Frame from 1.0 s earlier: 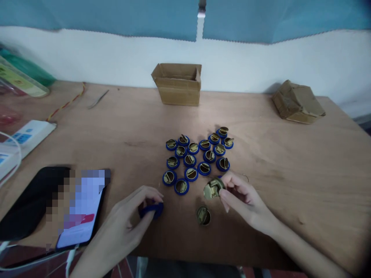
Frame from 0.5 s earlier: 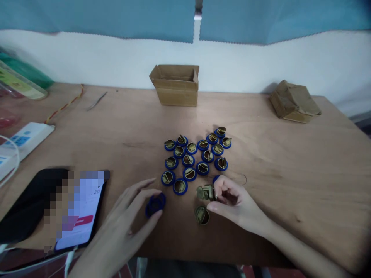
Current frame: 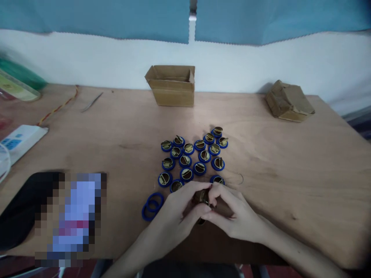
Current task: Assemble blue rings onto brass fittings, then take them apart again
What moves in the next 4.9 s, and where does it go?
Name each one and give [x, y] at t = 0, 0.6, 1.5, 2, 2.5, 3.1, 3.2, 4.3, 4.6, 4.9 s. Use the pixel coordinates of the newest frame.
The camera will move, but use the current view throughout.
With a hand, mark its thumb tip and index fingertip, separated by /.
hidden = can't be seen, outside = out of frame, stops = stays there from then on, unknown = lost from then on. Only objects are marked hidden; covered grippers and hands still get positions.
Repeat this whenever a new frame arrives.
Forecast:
brass fitting: [202, 198] [204, 203] [191, 198] [185, 216] [186, 214] hidden hidden hidden hidden hidden
brass fitting: [217, 181] [217, 181] [217, 181] [217, 181] [217, 181] [218, 182] [216, 183] [210, 193] [211, 195] [212, 196]
blue ring: [217, 181] [217, 181] [217, 181] [217, 181] [217, 181] [218, 184] [216, 185] [206, 187] [209, 192] [211, 192]
left hand: [203, 204]/[213, 193] [208, 212]/[214, 192] [197, 206]/[196, 183] [181, 219]/[189, 214] [186, 226]/[191, 204] [208, 203]/[207, 203] [211, 200]/[212, 181] [205, 196]/[218, 182] [206, 197]/[216, 182] [205, 197]/[214, 184]
right hand: [204, 211]/[215, 212] [212, 207]/[223, 214] [241, 157]/[243, 166] [242, 165]/[244, 171] [239, 167]/[251, 181] [221, 184]/[220, 188] [223, 187]/[221, 189] [219, 194]/[214, 188] [219, 195]/[218, 198] [216, 198]/[220, 197]

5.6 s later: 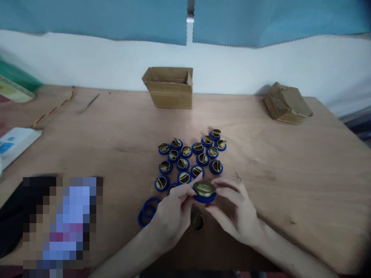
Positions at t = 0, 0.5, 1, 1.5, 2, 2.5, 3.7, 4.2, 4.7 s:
brass fitting: [204, 190] [206, 188] [207, 193] [207, 195] [203, 191] [205, 190] [205, 183] [219, 178] [206, 189]
blue ring: [205, 198] [206, 193] [207, 196] [208, 198] [205, 194] [205, 189] [200, 201] [199, 188] [198, 181]
left hand: [190, 194]/[196, 193] [193, 192]/[197, 189] [198, 197]/[199, 194] [202, 202]/[204, 204] [200, 198]/[199, 204] [194, 192]/[191, 198] [199, 203]/[195, 186] [200, 194]/[199, 181] [207, 201]/[209, 188]
right hand: [210, 204]/[212, 192] [213, 200]/[215, 189] [213, 200]/[216, 192] [215, 200]/[214, 193] [210, 195]/[210, 191] [210, 192]/[211, 186] [211, 191]/[211, 190] [222, 190]/[220, 188] [216, 200]/[211, 196]

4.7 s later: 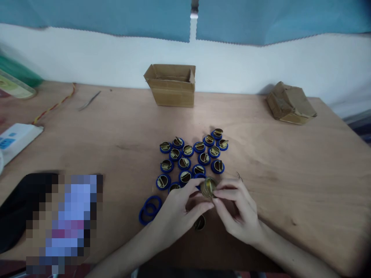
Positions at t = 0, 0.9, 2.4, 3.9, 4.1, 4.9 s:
brass fitting: [208, 188] [208, 195] [206, 196] [212, 208] [220, 216] [218, 219]
blue ring: [199, 181] [204, 182] [205, 185] [205, 190] [213, 195] [199, 196]
left hand: [209, 201]/[211, 187] [206, 194]/[209, 192] [206, 194]/[206, 195] [213, 212]/[207, 207] [218, 216]/[213, 212] [191, 210]/[203, 205]
right hand: [218, 199]/[214, 196] [214, 210]/[220, 210] [230, 183]/[230, 207] [238, 170]/[243, 178] [239, 172]/[244, 178] [237, 168]/[245, 177]

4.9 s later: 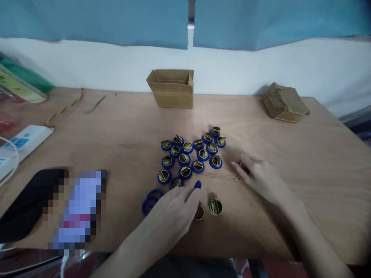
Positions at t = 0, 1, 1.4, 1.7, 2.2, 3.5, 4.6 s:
blue ring: [197, 186] [153, 198] stops
brass fitting: [176, 183] [176, 183] [178, 183] [198, 186] [205, 190] [206, 196] [203, 195]
blue ring: [176, 184] [176, 184] [179, 185] [198, 182] [204, 184] [203, 192] [203, 193]
left hand: [189, 199]/[201, 195] [145, 198]/[145, 192] [175, 185]/[176, 190] [187, 190]/[198, 188] [196, 190]/[195, 177] [213, 212]/[207, 182] [210, 203]/[206, 180]
right hand: [234, 163]/[241, 171] [224, 168]/[227, 175] [221, 173]/[223, 181] [209, 195]/[206, 191] [214, 194]/[210, 185] [216, 192]/[210, 185] [214, 194]/[209, 194]

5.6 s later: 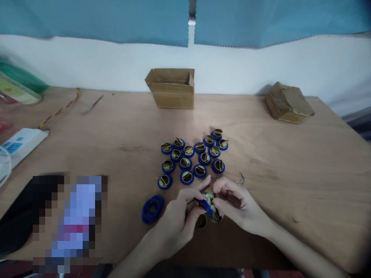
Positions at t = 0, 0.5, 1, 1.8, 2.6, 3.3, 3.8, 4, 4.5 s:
brass fitting: [209, 200] [213, 193] [198, 180] [199, 183] [201, 194] [205, 197] [234, 198] [230, 205] [229, 206]
blue ring: [206, 207] [197, 197] [188, 185] [186, 179] [187, 177] [188, 178] [191, 180] [190, 182] [153, 205]
left hand: [199, 205]/[205, 197] [191, 194]/[189, 193] [194, 189]/[198, 185] [190, 185]/[195, 174] [195, 190]/[197, 185] [207, 199]/[203, 186] [184, 183]/[192, 173] [183, 182]/[190, 171] [144, 207]/[150, 197]
right hand: [214, 199]/[217, 199] [220, 197]/[224, 198] [217, 187]/[225, 191] [206, 192]/[195, 190] [209, 208]/[201, 204] [212, 195]/[201, 192] [230, 202]/[233, 200] [225, 211]/[227, 205] [224, 187]/[229, 191]

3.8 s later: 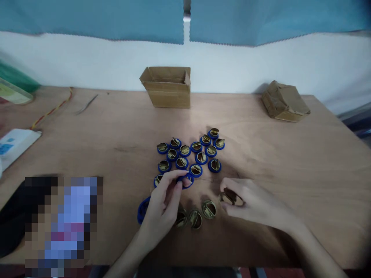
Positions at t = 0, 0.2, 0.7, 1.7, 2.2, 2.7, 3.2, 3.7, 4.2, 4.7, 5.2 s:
brass fitting: [230, 198] [226, 204] stops
blue ring: [185, 181] [185, 183] [148, 206] [145, 212] [144, 215] stops
brass fitting: [158, 181] [158, 181] [158, 181] [161, 184] [209, 200] [211, 195] [212, 195] [208, 192] [211, 187] [207, 187] [205, 186]
blue ring: [158, 182] [158, 182] [158, 182] [162, 186] [209, 193] [210, 190] [210, 190] [208, 192] [215, 194] [207, 193] [206, 192]
left hand: [179, 184]/[187, 174] [179, 182]/[185, 171] [139, 208]/[145, 198] [160, 187]/[160, 187] [206, 199]/[208, 182] [208, 199]/[211, 188] [209, 200]/[211, 187] [202, 197]/[210, 186] [199, 198]/[212, 193] [193, 190]/[201, 186] [193, 193]/[199, 190]
right hand: [226, 201]/[228, 200] [221, 211]/[222, 205] [219, 187]/[224, 191] [218, 185]/[222, 192] [209, 207]/[214, 189] [218, 196]/[215, 186] [220, 196]/[216, 190] [218, 195]/[213, 191] [219, 193]/[214, 191] [211, 197]/[213, 189] [212, 196]/[213, 188]

